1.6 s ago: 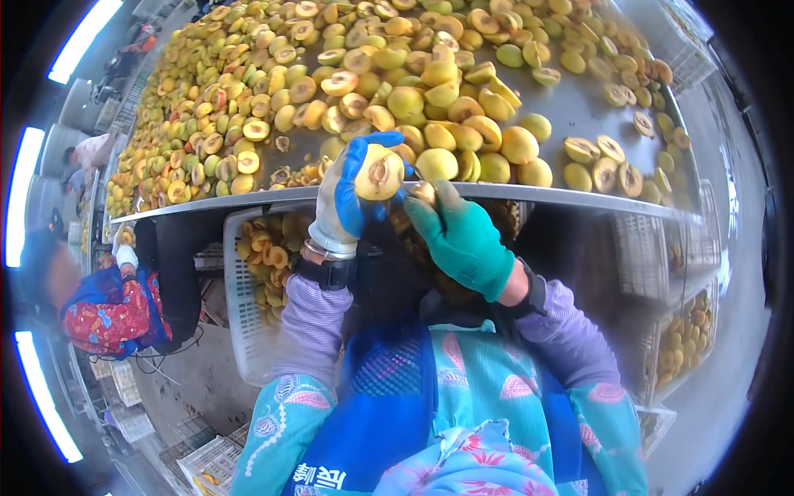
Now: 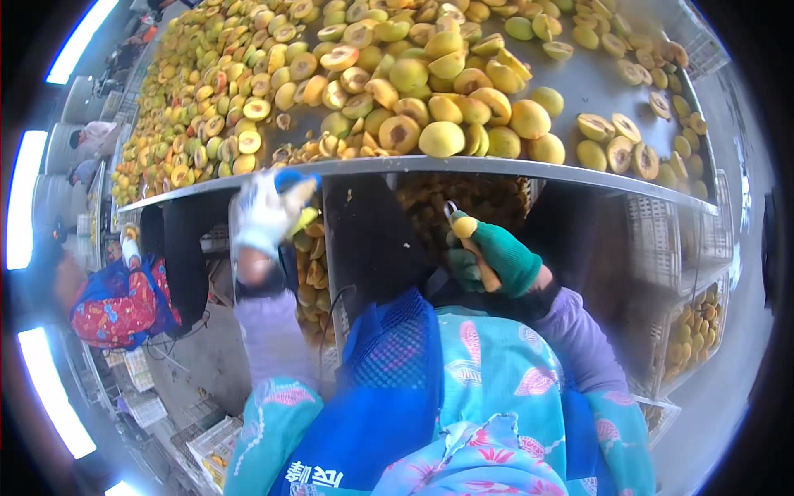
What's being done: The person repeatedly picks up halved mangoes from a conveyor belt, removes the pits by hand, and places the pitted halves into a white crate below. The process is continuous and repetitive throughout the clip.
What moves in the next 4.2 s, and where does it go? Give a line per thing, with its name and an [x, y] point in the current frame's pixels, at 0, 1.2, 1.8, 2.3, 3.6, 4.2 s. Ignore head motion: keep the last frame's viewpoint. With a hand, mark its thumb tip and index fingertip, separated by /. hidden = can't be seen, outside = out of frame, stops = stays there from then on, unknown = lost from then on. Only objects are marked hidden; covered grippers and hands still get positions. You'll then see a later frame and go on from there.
wooden-handled pitting tool: [473, 248] [421, 181] [440, 225] [463, 232] [429, 171] [438, 218]
yellow fruit half: hidden [415, 150] [433, 152] [343, 170] hidden hidden
yellow fruit half: [382, 92] [382, 92] [382, 92] [382, 92] [424, 139] [445, 140]
left hand: [321, 172]/[310, 170] [427, 141]/[432, 134] [444, 149]/[455, 143] [372, 153]/[362, 137] [441, 144]/[438, 103] [457, 119]/[455, 117]
right hand: [458, 209]/[451, 243] [402, 183]/[417, 185] [425, 164]/[418, 202] [455, 180]/[446, 227] [421, 165]/[434, 174] [430, 151]/[412, 188]

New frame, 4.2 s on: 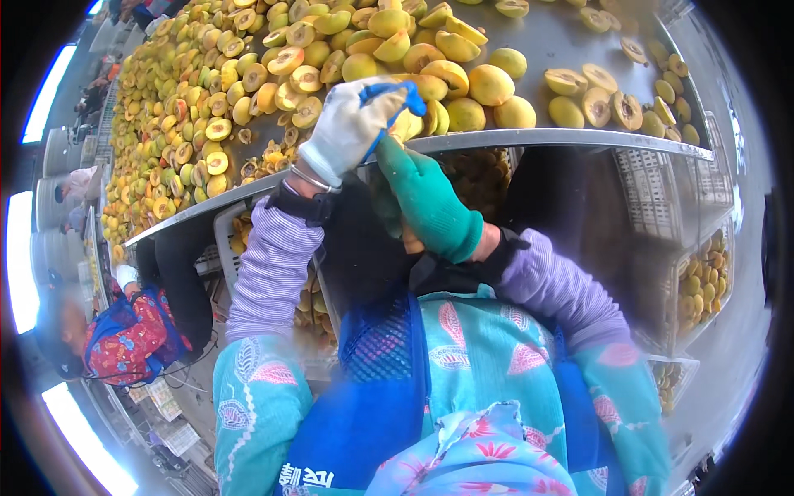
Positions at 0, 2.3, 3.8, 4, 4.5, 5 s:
wooden-handled pitting tool: [402, 208] [365, 157] [425, 223] [427, 211] [404, 188] [378, 164]
yellow fruit half: [306, 112] [337, 139] hidden hidden hidden hidden
yellow fruit half: [290, 94] [290, 94] [290, 94] [290, 93] [347, 128] [363, 149]
left hand: [406, 99]/[406, 97] [327, 116]/[348, 105] [263, 129]/[253, 133] [315, 99]/[291, 89] [347, 130]/[349, 111] [387, 139]/[377, 116]
right hand: [380, 139]/[371, 181] [358, 161]/[378, 173] [410, 188]/[408, 218] [409, 164]/[408, 199] [371, 125]/[386, 140] [370, 169]/[387, 179]

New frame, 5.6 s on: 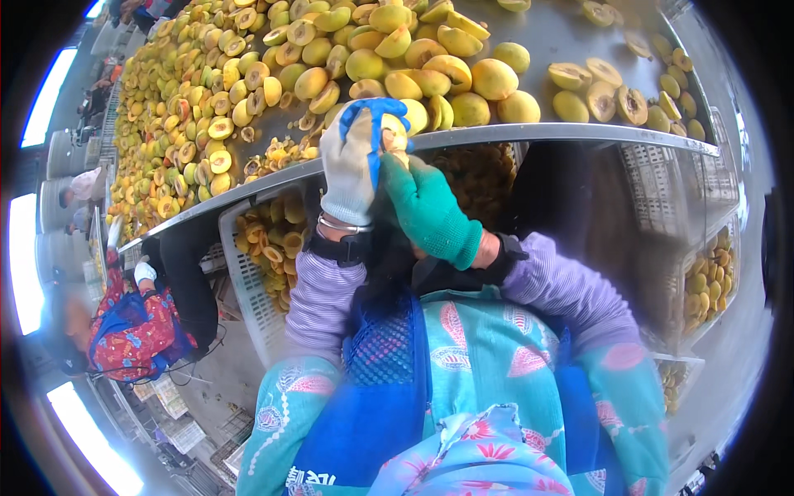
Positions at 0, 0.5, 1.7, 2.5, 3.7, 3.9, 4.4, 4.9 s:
wooden-handled pitting tool: [393, 161] [411, 221] [399, 215] [377, 157] [406, 204] [403, 217] [430, 211] [366, 169]
yellow fruit half: [392, 134] [403, 130] [368, 152] [362, 138] [393, 140] [334, 159] hidden hidden
yellow fruit half: [324, 98] [324, 98] [324, 98] [324, 98] [324, 98] [324, 98] [319, 89] [332, 117]
left hand: [390, 124]/[391, 107] [410, 121]/[412, 105] [336, 115]/[391, 124] [358, 130]/[361, 108] [372, 105]/[408, 121] [301, 137]/[330, 124] [337, 91]/[315, 88] [328, 116]/[332, 98]
right hand: [383, 155]/[380, 179] [398, 141]/[380, 189] [383, 162]/[385, 211] [372, 162]/[390, 165] [386, 146]/[382, 186] [385, 166]/[386, 217] [410, 161]/[408, 197] [362, 160]/[384, 168]

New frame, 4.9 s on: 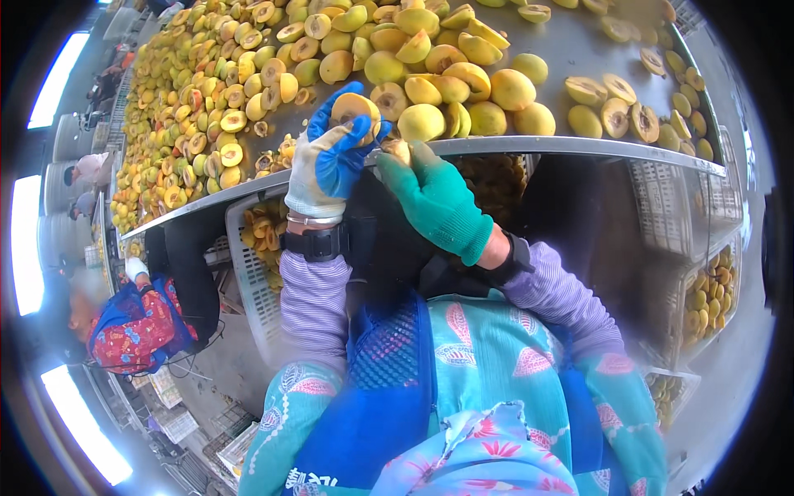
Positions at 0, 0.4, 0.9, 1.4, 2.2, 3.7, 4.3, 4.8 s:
wooden-handled pitting tool: [385, 171] [396, 158] [405, 170] [421, 211] [432, 229] [387, 156] [419, 234] [404, 210]
yellow fruit half: [355, 118] [368, 142] [402, 141] [411, 133] [272, 231] hidden hidden hidden
yellow fruit half: [354, 121] [354, 121] [354, 121] [354, 121] [354, 121] [380, 138] [401, 152] [369, 146]
left hand: [349, 115]/[354, 97] [381, 133]/[378, 108] [404, 118]/[408, 117] [423, 119]/[429, 115] [268, 195]/[278, 192] [389, 117]/[391, 107] [396, 109]/[415, 125] [351, 114]/[376, 125]
right hand: [382, 163]/[401, 172] [387, 167]/[408, 178] [388, 172]/[396, 183] [408, 151]/[396, 195] [416, 188]/[420, 230] [378, 164]/[398, 170] [394, 159]/[387, 204] [379, 160]/[391, 209]

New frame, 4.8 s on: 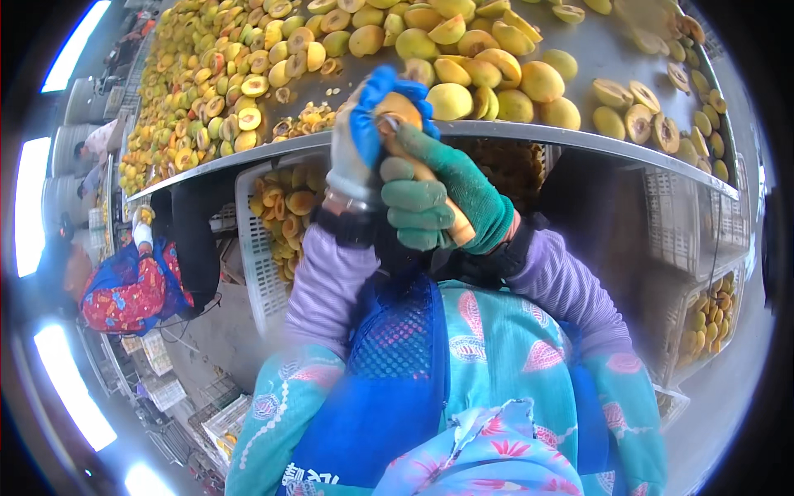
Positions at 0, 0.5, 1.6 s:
wooden-handled pitting tool: [428, 180] [480, 195] [436, 142]
yellow fruit half: [417, 75] [414, 79] [428, 106]
left hand: [381, 83]/[404, 98] [410, 73]/[387, 59] [419, 83]/[434, 84]
right hand: [408, 128]/[415, 177] [465, 140]/[455, 168] [426, 124]/[422, 154]

